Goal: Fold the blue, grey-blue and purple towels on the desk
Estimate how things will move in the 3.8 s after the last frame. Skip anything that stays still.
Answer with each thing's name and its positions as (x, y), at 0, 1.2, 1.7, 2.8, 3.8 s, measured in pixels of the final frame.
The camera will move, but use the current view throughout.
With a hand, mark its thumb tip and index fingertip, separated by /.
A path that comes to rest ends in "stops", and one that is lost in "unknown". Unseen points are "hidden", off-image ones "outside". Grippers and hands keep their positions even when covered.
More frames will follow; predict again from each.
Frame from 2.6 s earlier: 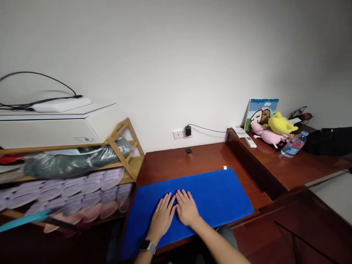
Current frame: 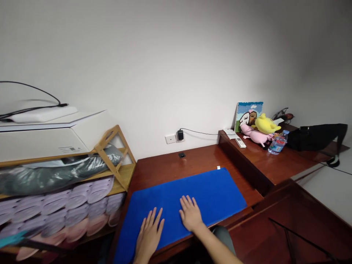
left hand: (161, 222)/(160, 210) (150, 200)/(144, 191) (148, 199)/(146, 191) (143, 210)/(141, 199) (139, 231)/(140, 218)
right hand: (181, 209)/(181, 198) (200, 179)/(202, 172) (222, 174)/(224, 168) (217, 177)/(218, 170) (226, 192)/(228, 185)

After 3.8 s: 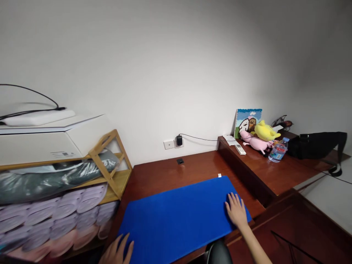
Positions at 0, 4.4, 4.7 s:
blue towel: (180, 216) (138, 244) (126, 262)
right hand: (226, 201)/(228, 193) (119, 208)/(124, 205) (139, 195)/(141, 191)

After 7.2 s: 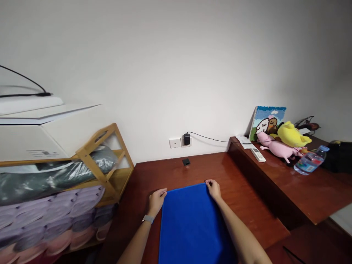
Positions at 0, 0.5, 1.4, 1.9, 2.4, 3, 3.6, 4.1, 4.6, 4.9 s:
left hand: (167, 191)/(168, 190) (166, 189)/(168, 189) (180, 193)/(181, 185) (179, 193)/(179, 184) (181, 203)/(182, 193) (183, 221)/(183, 207) (185, 239)/(187, 222) (189, 246)/(189, 226) (188, 249)/(187, 229) (173, 259)/(171, 236)
right hand: (207, 182)/(205, 182) (207, 181)/(205, 180) (206, 180)/(206, 176) (198, 186)/(199, 178) (182, 197)/(181, 187) (188, 213)/(187, 200) (196, 224)/(197, 208) (219, 232)/(220, 215) (201, 240)/(201, 222) (218, 235)/(219, 217)

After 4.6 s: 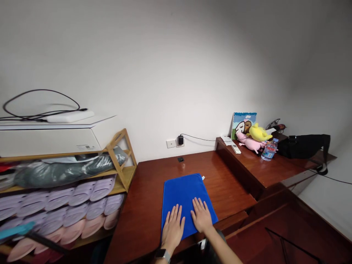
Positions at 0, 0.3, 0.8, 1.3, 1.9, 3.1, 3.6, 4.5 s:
left hand: (183, 217)/(182, 205) (171, 223)/(170, 210) (178, 219)/(176, 207) (182, 207)/(181, 197) (178, 195)/(177, 187) (175, 188)/(171, 181) (178, 186)/(179, 180) (168, 198)/(167, 190)
right hand: (192, 209)/(192, 199) (204, 206)/(206, 196) (198, 206)/(198, 195) (185, 203)/(185, 194) (190, 189)/(191, 181) (192, 179)/(193, 173) (181, 184)/(180, 178) (194, 185)/(195, 179)

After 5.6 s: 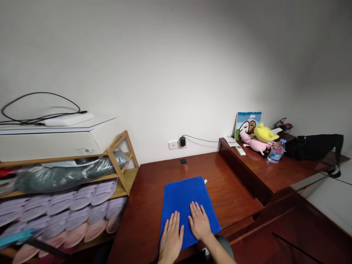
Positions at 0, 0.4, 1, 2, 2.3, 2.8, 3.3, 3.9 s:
left hand: (181, 225)/(180, 212) (172, 226)/(171, 211) (173, 192)/(169, 184) (178, 189)/(179, 182) (172, 188)/(170, 182) (181, 188)/(183, 182) (170, 188)/(167, 182) (168, 199)/(165, 191)
right hand: (189, 215)/(189, 203) (206, 206)/(208, 196) (198, 181)/(200, 175) (186, 183)/(186, 177) (191, 182)/(192, 176) (182, 183)/(182, 177) (197, 180)/(199, 174) (199, 187)/(201, 180)

